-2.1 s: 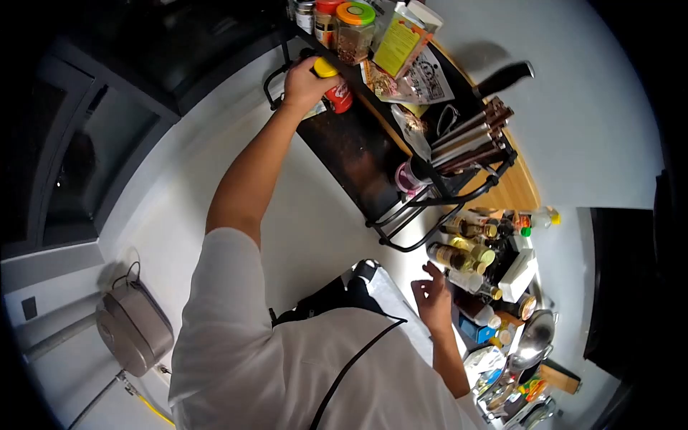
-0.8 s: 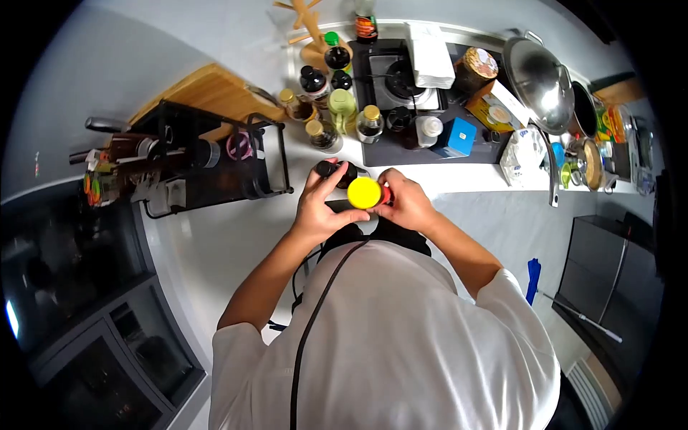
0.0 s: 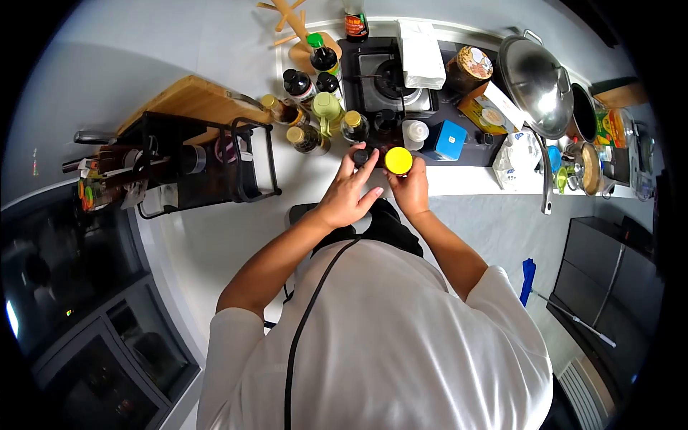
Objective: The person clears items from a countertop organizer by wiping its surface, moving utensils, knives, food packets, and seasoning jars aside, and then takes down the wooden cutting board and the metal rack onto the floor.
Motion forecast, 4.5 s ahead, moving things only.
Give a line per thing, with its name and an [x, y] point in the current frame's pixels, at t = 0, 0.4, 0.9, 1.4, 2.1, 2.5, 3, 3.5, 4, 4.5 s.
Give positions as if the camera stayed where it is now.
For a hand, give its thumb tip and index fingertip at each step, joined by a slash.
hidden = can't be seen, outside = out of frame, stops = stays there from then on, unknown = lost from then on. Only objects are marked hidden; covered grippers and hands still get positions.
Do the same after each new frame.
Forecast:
pink seasoning container: [228, 148] [228, 148] [228, 148] [227, 157] [203, 166] [219, 236] [295, 183] [328, 174] [272, 234] [359, 221]
left hand: [380, 190]/[378, 152] [377, 188]/[380, 166] [251, 208]/[247, 206] [246, 154]/[246, 150] [212, 176]/[217, 177] [219, 250]/[227, 255] [300, 193]/[306, 202] [331, 186]/[336, 191] [275, 243]/[278, 243] [344, 228]/[340, 230]
right hand: [388, 171]/[406, 160] [385, 169]/[403, 156] [391, 190]/[407, 172] [383, 203]/[398, 184] [363, 198]/[372, 181] [288, 224]/[281, 214] [348, 209]/[347, 192] [358, 210]/[357, 192] [341, 217]/[337, 201] [367, 242]/[369, 195]

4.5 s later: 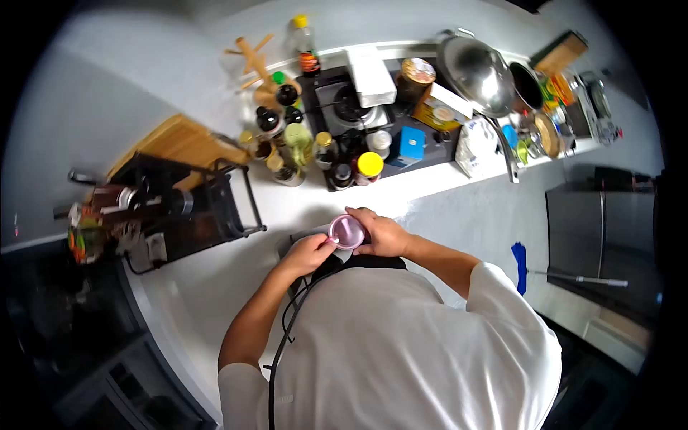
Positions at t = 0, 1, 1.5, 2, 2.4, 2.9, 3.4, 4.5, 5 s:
pink seasoning container: [346, 231] [440, 148] stops
small white packet: [156, 247] [156, 247] [156, 247] [162, 243] [162, 245] [164, 244] [161, 247] [161, 251] [168, 258]
left hand: [333, 244]/[329, 248] [311, 230]/[307, 217] [196, 258]/[194, 260] [147, 243]/[148, 238] [150, 251]/[149, 246] [152, 248]/[151, 246] [149, 251]/[149, 249] [164, 262]/[163, 261] [177, 269]/[173, 269]
right hand: [358, 252]/[349, 207] [429, 159]/[450, 146] [409, 216]/[412, 208] [401, 247]/[405, 238] [363, 247]/[366, 238] [356, 251]/[358, 242] [341, 252]/[341, 242] [225, 230]/[241, 231] [230, 227]/[245, 230]

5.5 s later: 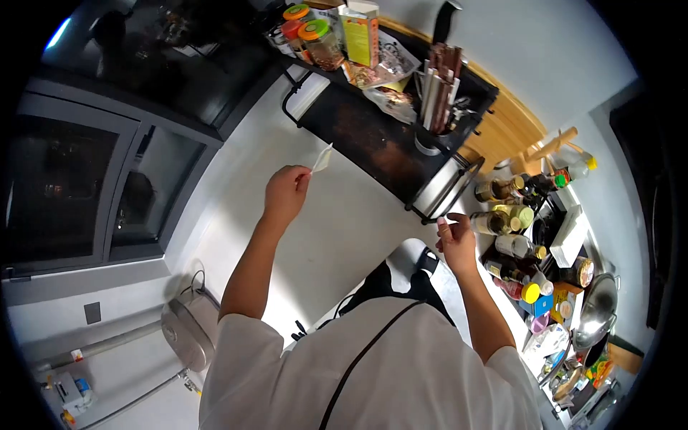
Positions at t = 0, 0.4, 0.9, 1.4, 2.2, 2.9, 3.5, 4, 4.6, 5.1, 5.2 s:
small white packet: [323, 159] [469, 259] [545, 391] outside [327, 418] hidden hidden hidden hidden hidden hidden
left hand: [308, 175]/[306, 172] [402, 256]/[403, 250] [508, 363]/[511, 361] outside outside [452, 425]/[455, 425] [471, 393]/[479, 386] [420, 289]/[423, 271] [385, 177]/[376, 156] [443, 156]/[418, 124] [445, 156]/[420, 127]
right hand: [439, 219]/[449, 219] [451, 269]/[454, 259] [497, 356]/[499, 352] [479, 429]/[479, 426] [334, 398]/[333, 396] [380, 390]/[377, 387] [454, 402]/[454, 400] [446, 308]/[460, 288] [457, 111]/[490, 57] [428, 105]/[467, 31] [421, 102]/[462, 36]

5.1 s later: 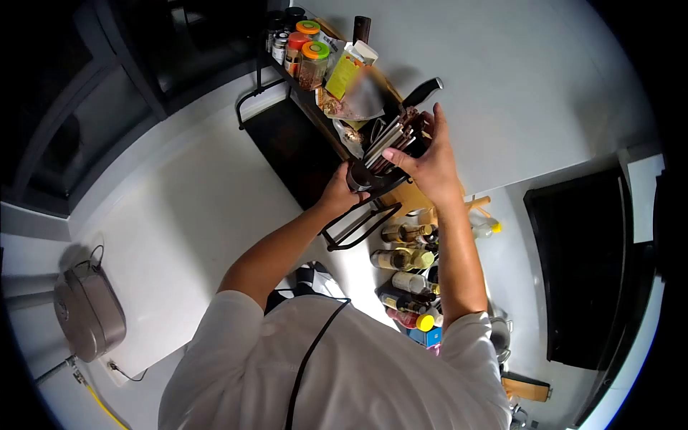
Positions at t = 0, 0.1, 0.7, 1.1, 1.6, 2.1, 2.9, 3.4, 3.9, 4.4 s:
black utensil holder with chopsticks: [380, 159] [380, 158] [377, 161] [372, 159] [371, 158] [372, 156] [381, 150] [390, 144] [411, 137] [468, 192]
clear plastic drip cup: [358, 183] [360, 183] [359, 181] [355, 178] [329, 187] [312, 190] [340, 186] [339, 191] [352, 192] [389, 198]
left hand: [369, 193]/[356, 161] [371, 194]/[358, 164] [369, 188]/[357, 164] [368, 190]/[361, 162] [337, 200]/[328, 176] [318, 208]/[309, 178] [350, 196]/[345, 175] [347, 214]/[344, 175] [359, 218]/[357, 172] [393, 218]/[385, 170]
right hand: [386, 148]/[439, 106] [382, 144]/[433, 107] [382, 138]/[405, 109] [386, 132]/[400, 113] [387, 130]/[401, 112] [386, 128]/[400, 112] [400, 115]/[413, 99] [416, 101]/[429, 84] [449, 87]/[465, 69] [540, 150]/[560, 125]

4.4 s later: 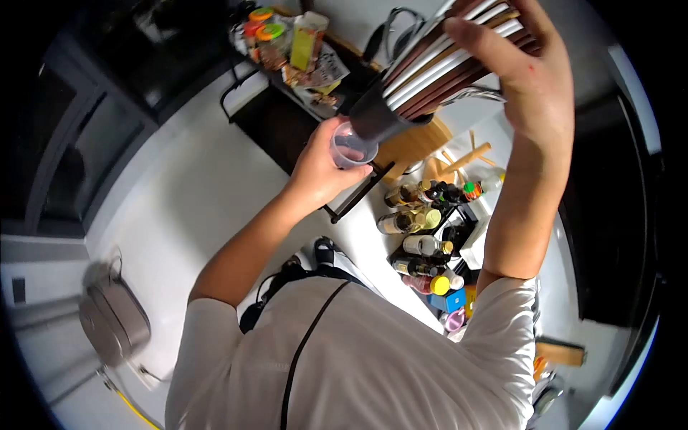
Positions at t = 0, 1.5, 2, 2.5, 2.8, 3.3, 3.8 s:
black utensil holder with chopsticks: [396, 99] outside outside outside outside [530, 416] [525, 398]
clear plastic drip cup: [354, 146] outside outside outside [507, 427] hidden hidden
left hand: [369, 169]/[351, 122] outside outside outside outside/[511, 424] [513, 410]/[521, 403] [508, 393]/[513, 387]
right hand: [459, 23]/outside outside outside outside outside [534, 415]/[538, 414] [526, 398]/[529, 397]

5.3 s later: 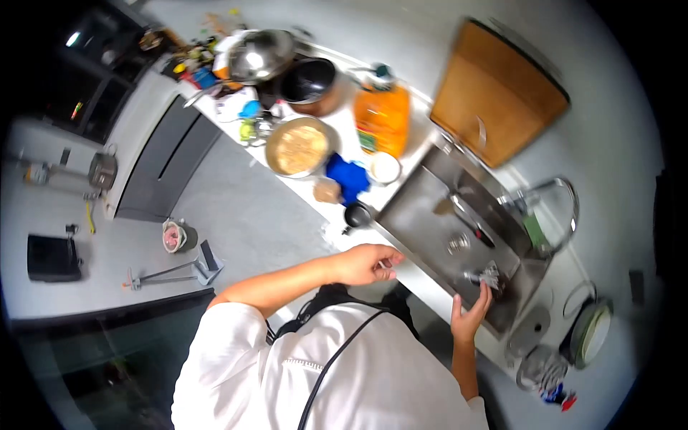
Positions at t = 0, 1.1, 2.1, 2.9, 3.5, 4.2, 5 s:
small knife with black handle: hidden hidden hidden [143, 33] [136, 66] [129, 56] [123, 73]
cleaver with black and silver handle: hidden [155, 26] [155, 26] [155, 26] [154, 26] [130, 31] [129, 67]
left hand: [393, 276]/[400, 259] [137, 180]/[139, 179] [129, 88]/[132, 87] [131, 69]/[136, 69] [137, 64]/[139, 63] [130, 55]/[131, 56] [126, 70]/[128, 69]
right hand: [460, 297]/[484, 281] [149, 119]/[144, 112] [147, 32]/[151, 28] [142, 29]/[147, 28] [150, 29]/[155, 25] [126, 32]/[128, 28] [142, 29]/[145, 25]

